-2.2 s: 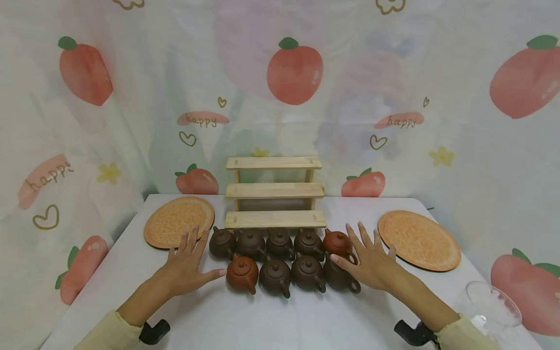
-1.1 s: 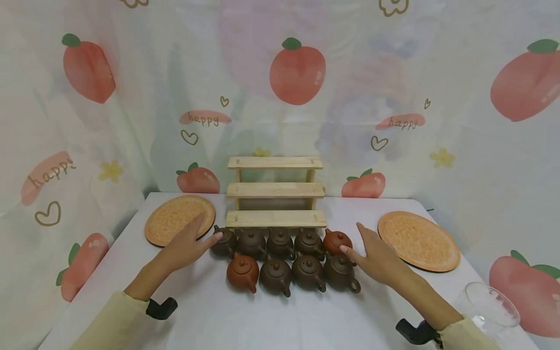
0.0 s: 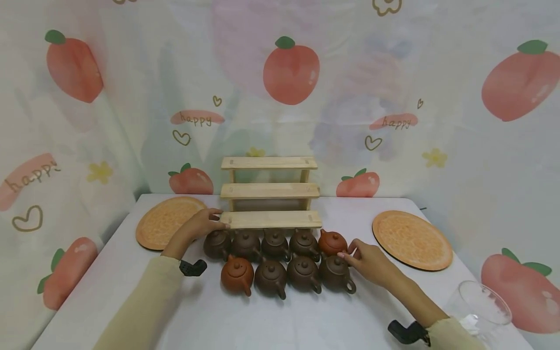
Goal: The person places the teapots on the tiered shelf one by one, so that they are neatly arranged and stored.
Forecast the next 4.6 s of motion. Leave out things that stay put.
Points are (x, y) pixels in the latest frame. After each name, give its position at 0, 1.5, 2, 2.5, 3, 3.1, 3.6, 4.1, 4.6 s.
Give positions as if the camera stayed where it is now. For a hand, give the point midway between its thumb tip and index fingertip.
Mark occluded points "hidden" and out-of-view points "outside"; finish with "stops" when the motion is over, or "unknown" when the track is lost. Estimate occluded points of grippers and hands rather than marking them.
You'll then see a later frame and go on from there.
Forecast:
small red-brown clay teapot: (333, 244) (333, 243) (334, 241) (337, 221) (330, 188) (328, 185) (321, 165) (315, 157) (307, 155)
right hand: (352, 255) (356, 258) (358, 256) (359, 237) (353, 205) (351, 202) (342, 179) (334, 169) (326, 165)

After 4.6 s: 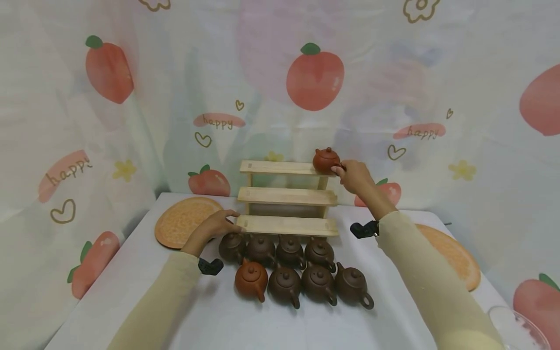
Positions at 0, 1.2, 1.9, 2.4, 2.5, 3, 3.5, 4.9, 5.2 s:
dark brown clay teapot: (351, 284) (351, 284) (351, 284) (351, 284) (351, 284) (351, 285) (352, 283) (351, 253) (341, 236)
right hand: (346, 173) (342, 175) (362, 218) (372, 272) (372, 281) (370, 302) (373, 302) (370, 271) (363, 254)

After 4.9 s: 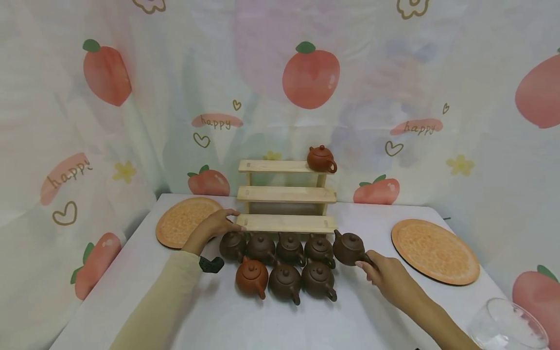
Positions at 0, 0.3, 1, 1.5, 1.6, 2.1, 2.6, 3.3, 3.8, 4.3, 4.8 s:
dark brown clay teapot: (349, 249) (339, 232) (312, 192) (298, 167) (296, 164) (292, 158) stops
right hand: (369, 266) (361, 250) (331, 207) (316, 181) (315, 177) (307, 168) (304, 164) (305, 166) (315, 190) (335, 236) (341, 263)

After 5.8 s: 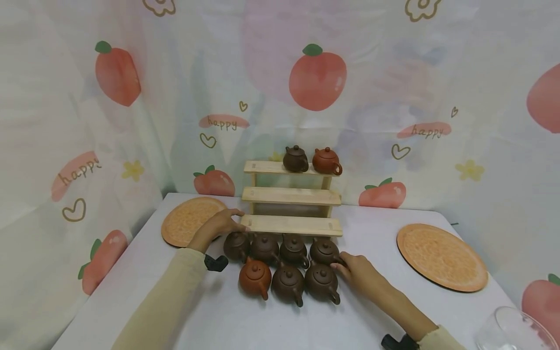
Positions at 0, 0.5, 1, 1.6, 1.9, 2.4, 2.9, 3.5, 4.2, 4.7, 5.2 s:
dark brown clay teapot: (325, 252) (325, 251) (326, 248) (317, 232) (308, 224) (289, 198) (274, 175) (269, 160) stops
right hand: (345, 266) (346, 266) (347, 262) (339, 248) (331, 238) (309, 212) (293, 187) (285, 170) (280, 164) (281, 170) (300, 209)

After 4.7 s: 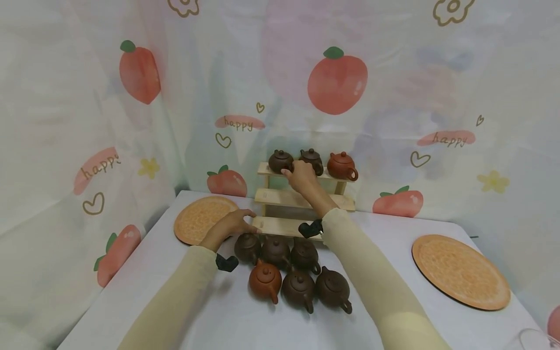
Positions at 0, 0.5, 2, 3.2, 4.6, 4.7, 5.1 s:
dark brown clay teapot: (333, 289) (333, 289) (335, 290) (348, 283) (346, 196) stops
right hand: (295, 173) (314, 213) (357, 307) (371, 301) (365, 214) (363, 211) (361, 210)

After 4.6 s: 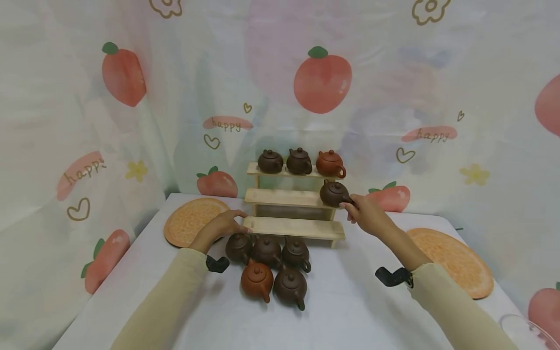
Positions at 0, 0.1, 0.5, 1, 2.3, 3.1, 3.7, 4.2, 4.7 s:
dark brown clay teapot: (296, 253) (296, 253) (296, 253) (296, 253) (296, 253) (297, 254) (306, 258) (316, 260) (316, 260)
right hand: (353, 210) (351, 208) (349, 207) (349, 208) (316, 267) (318, 268) (328, 271) (337, 274) (338, 275)

